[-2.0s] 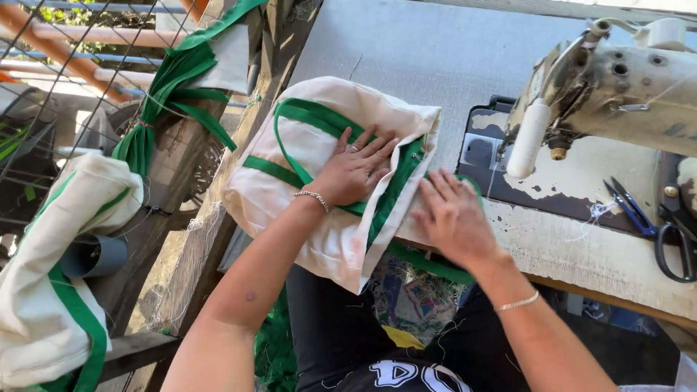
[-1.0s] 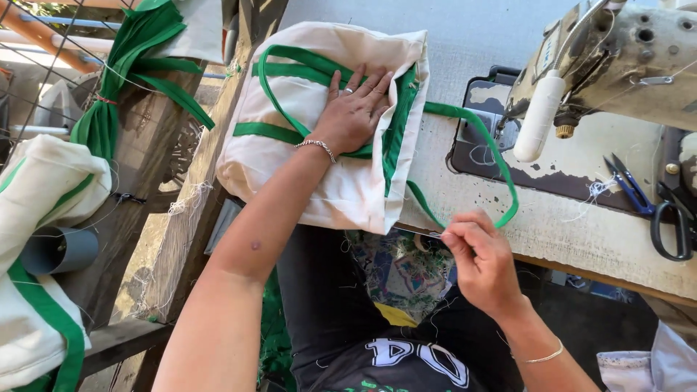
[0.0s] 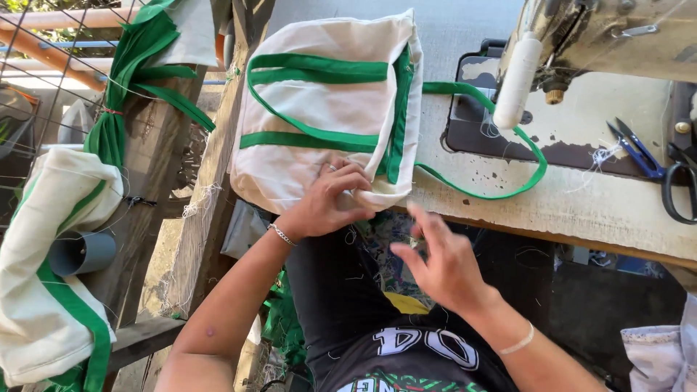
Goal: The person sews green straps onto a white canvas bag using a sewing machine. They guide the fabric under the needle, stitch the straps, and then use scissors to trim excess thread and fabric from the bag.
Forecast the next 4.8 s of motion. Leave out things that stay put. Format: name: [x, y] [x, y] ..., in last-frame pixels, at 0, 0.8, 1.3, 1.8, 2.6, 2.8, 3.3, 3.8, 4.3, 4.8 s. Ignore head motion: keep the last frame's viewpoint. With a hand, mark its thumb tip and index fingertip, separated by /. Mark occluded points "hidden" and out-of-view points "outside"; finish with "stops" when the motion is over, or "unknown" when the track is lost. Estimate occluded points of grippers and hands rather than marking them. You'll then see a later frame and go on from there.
white canvas tote bag with green straps: [325, 111] [332, 116] [320, 132] [321, 146] [317, 145] [323, 139] stops
small blue-handled thread snips: [637, 150] [637, 150] [623, 147] [486, 214] [409, 227] [433, 229] [434, 205] [412, 205] [417, 204] [448, 199]
left hand: [377, 216]/[369, 198] [395, 221]/[391, 218] [379, 229]/[377, 229] [370, 247]/[368, 247] [390, 244]/[377, 243] [396, 209]/[395, 198] [395, 209]/[394, 207] [377, 199]/[380, 200] [385, 199]/[381, 197] [405, 161]/[402, 166]
right hand: [394, 244]/[410, 206] [402, 228]/[396, 228] [624, 163]/[633, 154] [503, 216]/[500, 205] [409, 235]/[420, 227] [425, 234]/[440, 226] [427, 214]/[443, 202] [414, 219]/[425, 205] [417, 213]/[428, 206] [443, 210]/[457, 195]

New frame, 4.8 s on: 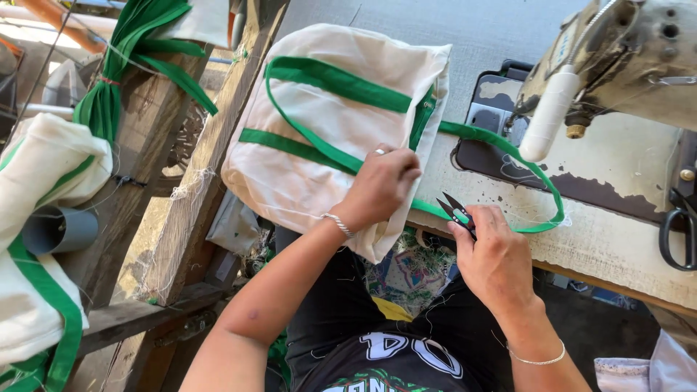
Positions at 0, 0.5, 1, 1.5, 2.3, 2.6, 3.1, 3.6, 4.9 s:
white canvas tote bag with green straps: [332, 133] [341, 137] [344, 140] [336, 174] [347, 187] [338, 208] [363, 143] [358, 138] [351, 137]
small blue-handled thread snips: [460, 216] [432, 197] [466, 188] hidden hidden [558, 266] [481, 230] [413, 255] [390, 225]
left hand: [418, 170]/[414, 174] [412, 168]/[413, 174] [421, 182]/[407, 147] [366, 229]/[386, 215] [264, 274]/[249, 259] [241, 276]/[236, 255] [234, 190]/[261, 167] [309, 200]/[309, 198] [299, 200]/[300, 199]
right hand: [451, 226]/[467, 211] [428, 206]/[435, 195] [454, 197]/[467, 182] [467, 173]/[489, 151] [525, 226]/[508, 191] [512, 239]/[500, 223] [481, 224]/[468, 207] [421, 234]/[406, 210] [379, 222]/[391, 207]

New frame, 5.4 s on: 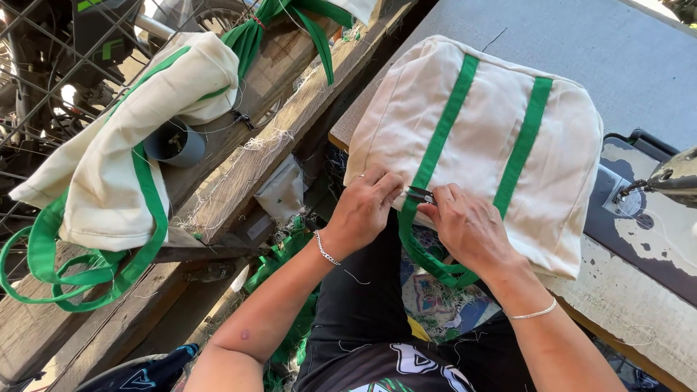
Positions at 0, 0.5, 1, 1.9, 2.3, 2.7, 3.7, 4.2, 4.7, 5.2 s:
white canvas tote bag with green straps: [479, 152] [477, 149] [486, 152] [530, 196] [479, 120] [473, 120] [507, 129] [520, 143] [514, 135] [506, 134]
small blue-handled thread snips: [421, 196] [540, 241] [543, 296] hidden hidden [541, 229] [611, 236] [606, 217] [552, 214] [502, 212]
left hand: [402, 189]/[399, 192] [410, 223]/[403, 191] [346, 187]/[329, 159] [352, 27]/[351, 5] [430, 141]/[432, 111] [448, 144]/[462, 117] [497, 211]/[502, 173] [496, 249]/[499, 254] [365, 151]/[368, 156] [426, 183]/[418, 197]
right hand: [420, 208]/[438, 203] [537, 237]/[536, 224] [550, 281]/[539, 260] outside [530, 249]/[504, 201] [540, 219]/[537, 206] [574, 232]/[583, 226] [590, 199]/[583, 223] [463, 201]/[465, 176] [492, 212]/[482, 190]

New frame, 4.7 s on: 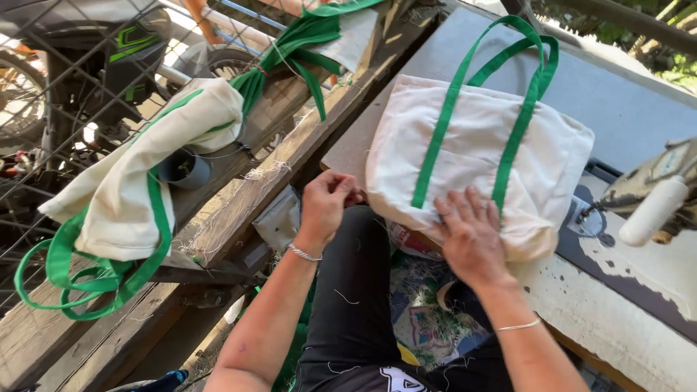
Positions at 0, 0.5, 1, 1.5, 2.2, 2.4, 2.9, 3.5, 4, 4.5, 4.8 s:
white canvas tote bag with green straps: [477, 163] [470, 162] [466, 172] [467, 169] [473, 162] [470, 163] [504, 163] [484, 167] [481, 172] [533, 109] [514, 200]
small blue-handled thread snips: [519, 234] [475, 232] [498, 214] [416, 224] [491, 208] [490, 208] [494, 241] [499, 228] [504, 217] [536, 215] [557, 301]
left hand: [351, 179]/[353, 182] [402, 205]/[396, 218] [385, 224]/[388, 235] [390, 230]/[391, 237] [414, 243]/[413, 249] [421, 249]/[418, 254] [460, 243]/[464, 241] [432, 221]/[433, 224] [449, 246]/[433, 233] [554, 205]/[549, 207] [508, 201]/[505, 212]
right hand: [439, 223]/[440, 200] [466, 233]/[456, 213] [486, 228]/[483, 201] [417, 233]/[423, 223] [468, 210]/[469, 207] [468, 208]/[488, 203] [480, 239]/[496, 237] [486, 218]/[488, 224] [480, 211]/[482, 226] [529, 214]/[509, 217] [540, 282]/[532, 293]

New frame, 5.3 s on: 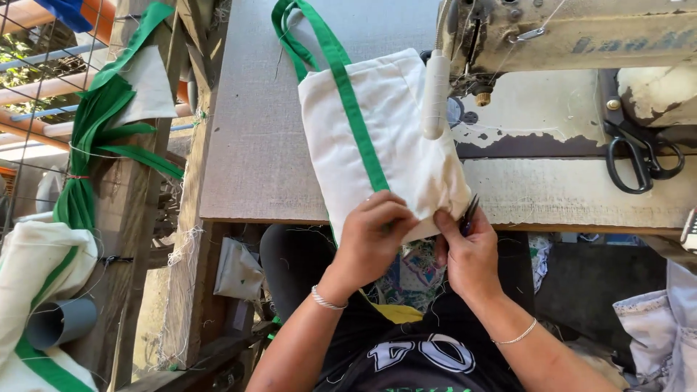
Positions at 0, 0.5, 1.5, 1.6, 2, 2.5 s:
white canvas tote bag with green straps: [381, 144] [383, 148] [385, 149] [385, 149] [321, 158] [318, 156]
small blue-handled thread snips: [468, 217] [470, 215] [435, 245] [433, 243] [469, 238] [400, 196]
left hand: [414, 217]/[409, 223] [424, 255]/[414, 220] [411, 232]/[406, 243] [415, 234]/[409, 244] [330, 229]/[319, 194] [367, 213]/[346, 189]
right hand: [442, 208]/[444, 216] [440, 214]/[445, 216] [426, 256]/[440, 237] [430, 254]/[441, 249] [449, 242]/[464, 237] [389, 203]/[389, 215]

